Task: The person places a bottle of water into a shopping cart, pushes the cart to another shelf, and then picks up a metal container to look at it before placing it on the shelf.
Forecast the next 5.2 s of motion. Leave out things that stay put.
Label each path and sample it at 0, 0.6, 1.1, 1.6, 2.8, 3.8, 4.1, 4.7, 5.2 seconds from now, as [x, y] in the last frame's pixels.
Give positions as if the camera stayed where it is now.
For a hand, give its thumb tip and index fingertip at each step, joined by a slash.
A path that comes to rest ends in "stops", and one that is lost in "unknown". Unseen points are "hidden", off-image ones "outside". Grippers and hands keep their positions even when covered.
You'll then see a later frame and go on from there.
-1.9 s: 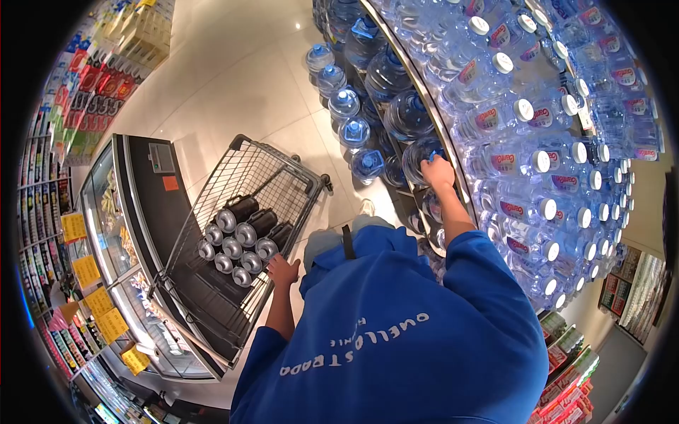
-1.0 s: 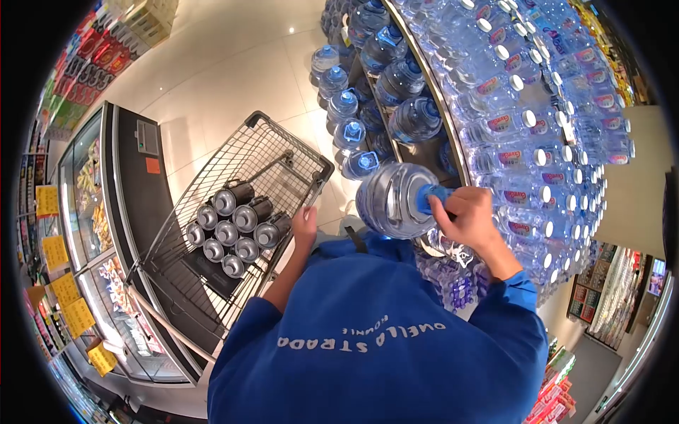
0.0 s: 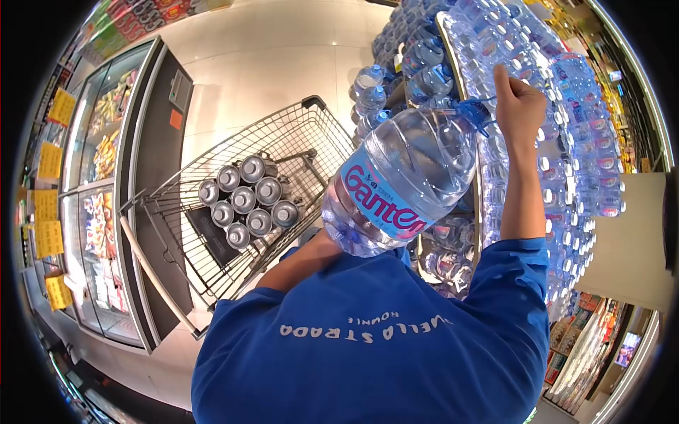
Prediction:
large water jug with blue cap: [403, 180] [389, 172] [373, 172] [353, 172] [311, 174] [312, 180] [321, 186] stops
wire shopping cart: [244, 201] [244, 201] [244, 201] [244, 201] [244, 201] [242, 206] [246, 206] [266, 201] [273, 202]
left hand: [352, 174]/[380, 173] [342, 168]/[371, 165] [325, 172]/[353, 168] [307, 184]/[333, 179] [303, 186]/[307, 189] [317, 215]/[315, 211] [321, 222]/[320, 216] [319, 218]/[316, 215] [318, 212]/[315, 216]
right hand: [496, 65]/[497, 88] [459, 49]/[467, 79] [442, 57]/[460, 93] [366, 60]/[403, 93] [294, 170]/[308, 167] [304, 196]/[307, 192] [336, 201]/[336, 187] [437, 235]/[454, 231] [456, 223]/[462, 225]

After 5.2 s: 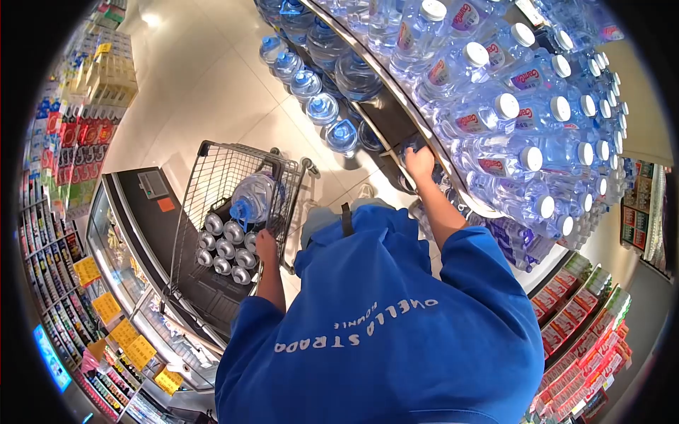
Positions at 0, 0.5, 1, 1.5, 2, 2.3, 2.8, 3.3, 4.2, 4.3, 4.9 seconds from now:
clear water jug with white handle: [407, 160] [411, 158] [414, 156] [413, 155] [413, 155] [412, 157] [381, 185] [231, 261] [184, 265] [182, 271] [178, 293]
wire shopping cart: [233, 242] [231, 242] [234, 241] [233, 246] [235, 250] [238, 252] [245, 256] [239, 259] stops
left hand: [264, 230]/[269, 230] [263, 229]/[267, 231] [266, 229]/[269, 232] [265, 229]/[269, 232] [269, 235]/[273, 239] [274, 242]/[279, 245] [280, 245]/[278, 245] [277, 194]/[303, 191] [211, 242]/[231, 227] [209, 243]/[229, 228] [206, 251]/[225, 228]
right hand: [408, 150]/[422, 146] [402, 151]/[413, 155] [415, 159]/[424, 163] [410, 154]/[422, 156] [410, 159]/[419, 161] [410, 161]/[420, 163] [393, 171]/[407, 175] [269, 271]/[301, 288] [86, 271]/[104, 249] [82, 278]/[102, 266] [115, 370]/[121, 365]

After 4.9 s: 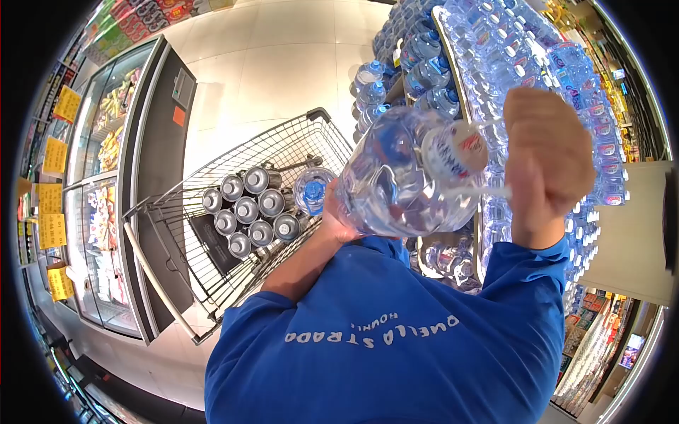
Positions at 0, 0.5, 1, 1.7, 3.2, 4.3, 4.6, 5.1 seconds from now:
clear water jug with white handle: [408, 175] [371, 210] [371, 202] [297, 148] [310, 151] [341, 235] stops
wire shopping cart: [244, 212] [244, 212] [244, 212] [244, 212] [249, 217] [250, 223] [248, 220] [260, 210]
left hand: [334, 171]/[377, 168] [299, 189]/[342, 167] [292, 195]/[327, 176] [275, 213]/[288, 205] [298, 246]/[290, 247] [301, 246]/[294, 247] [302, 244]/[300, 247] [312, 252]/[302, 251]
right hand: [510, 157]/[520, 166] [470, 259]/[496, 245] [428, 238]/[463, 229] [252, 96]/[283, 111] [293, 156]/[303, 154] [331, 183]/[331, 168] [358, 219]/[358, 198] [359, 228]/[360, 210]

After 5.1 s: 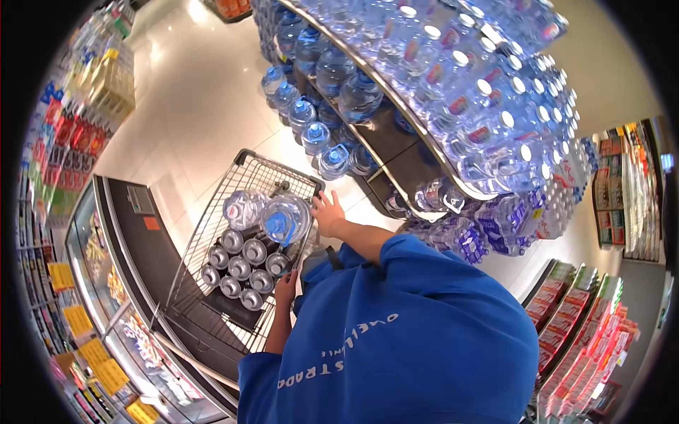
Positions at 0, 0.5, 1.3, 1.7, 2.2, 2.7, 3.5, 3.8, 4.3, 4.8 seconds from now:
tall water bottle with white cap: [521, 179] [521, 179] [521, 179] [517, 182] [542, 192] [519, 227] [470, 263] [469, 267] [451, 288] [409, 319]
wire shopping cart: [244, 260] [256, 268] [277, 276] [282, 277] [289, 286] stops
left hand: [296, 271]/[292, 274] [311, 285]/[308, 288] [344, 302]/[338, 303] [353, 310]/[345, 311] [430, 283]/[428, 282] [494, 235]/[515, 237] [448, 291]/[483, 290] [432, 312]/[467, 293] [433, 348]/[387, 345] [406, 392]/[354, 421]
right hand: [321, 226]/[313, 209] [351, 244]/[340, 229] [542, 196]/[552, 189] [534, 170]/[543, 165] [559, 185]/[564, 182] [582, 221]/[578, 209] [506, 227]/[500, 214] [511, 242]/[497, 232] [530, 274]/[520, 263] [478, 235]/[455, 226]

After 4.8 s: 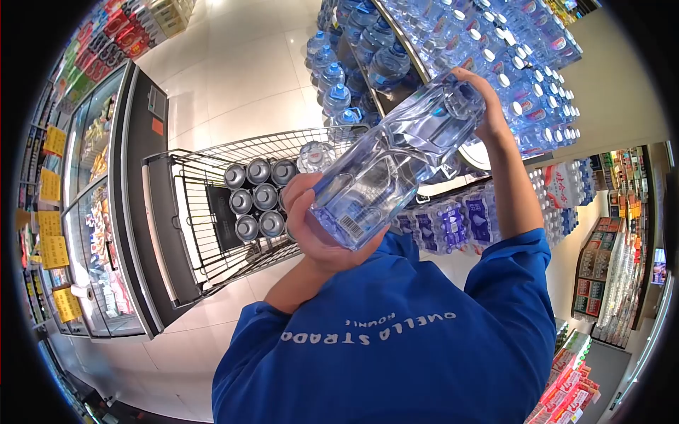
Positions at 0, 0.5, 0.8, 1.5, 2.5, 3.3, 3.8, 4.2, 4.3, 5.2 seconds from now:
tall water bottle with white cap: [398, 161] [392, 159] [396, 157] [347, 150] stops
tall water bottle with white cap: [489, 123] [489, 123] [489, 123] [489, 123] [489, 123] [489, 123] [500, 138] [486, 181] [483, 183] [475, 185]
wire shopping cart: [260, 204] [260, 204] [260, 204] [260, 204] [272, 195] [285, 187] [277, 194] stops
left hand: [382, 223]/[310, 188] [368, 225]/[303, 178] [374, 203]/[349, 176] [354, 209]/[336, 188] [357, 215]/[337, 191] [358, 213]/[333, 190] [389, 196]/[379, 188] [449, 163]/[489, 190] [447, 165]/[490, 192] [460, 198]/[464, 177]
right hand: [468, 75]/[450, 70] [466, 81]/[453, 85] [422, 114]/[427, 106] [348, 147]/[351, 135] [448, 155]/[457, 145] [511, 106]/[521, 113] [530, 125]/[539, 133] [564, 150]/[557, 149] [561, 148]/[552, 147] [544, 132]/[534, 132]

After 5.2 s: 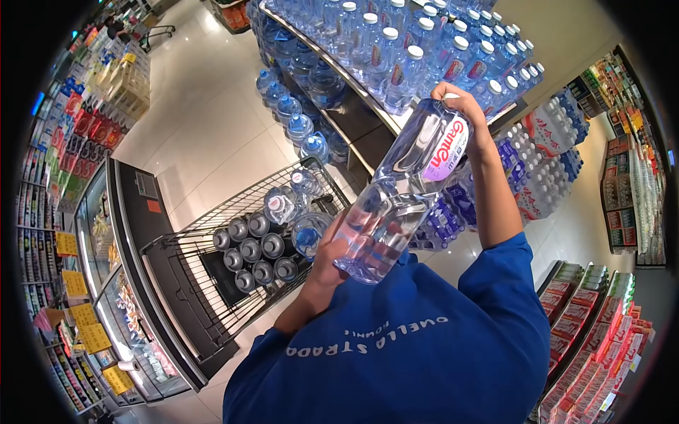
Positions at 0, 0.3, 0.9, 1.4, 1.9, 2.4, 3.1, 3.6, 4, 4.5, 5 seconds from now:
tall water bottle with white cap: [403, 191] [402, 193] [404, 192] [413, 208] [404, 215] [333, 204] [323, 195] stops
left hand: [340, 237]/[364, 200] [365, 250]/[356, 199] [386, 267]/[324, 221] [398, 293]/[349, 296] [335, 285]/[300, 255] [305, 258]/[296, 254] [308, 293]/[288, 283] [304, 294]/[289, 285] [297, 287]/[296, 286] [298, 288]/[296, 290] [299, 299]/[295, 291]
right hand: [448, 99]/[438, 104] [440, 96]/[427, 105] [459, 98]/[437, 97] [467, 109]/[442, 103] [459, 136]/[440, 126] [307, 196]/[314, 186] [303, 203]/[308, 192] [310, 204]/[314, 190] [335, 253]/[336, 242] [335, 264]/[337, 249] [339, 274]/[341, 261]

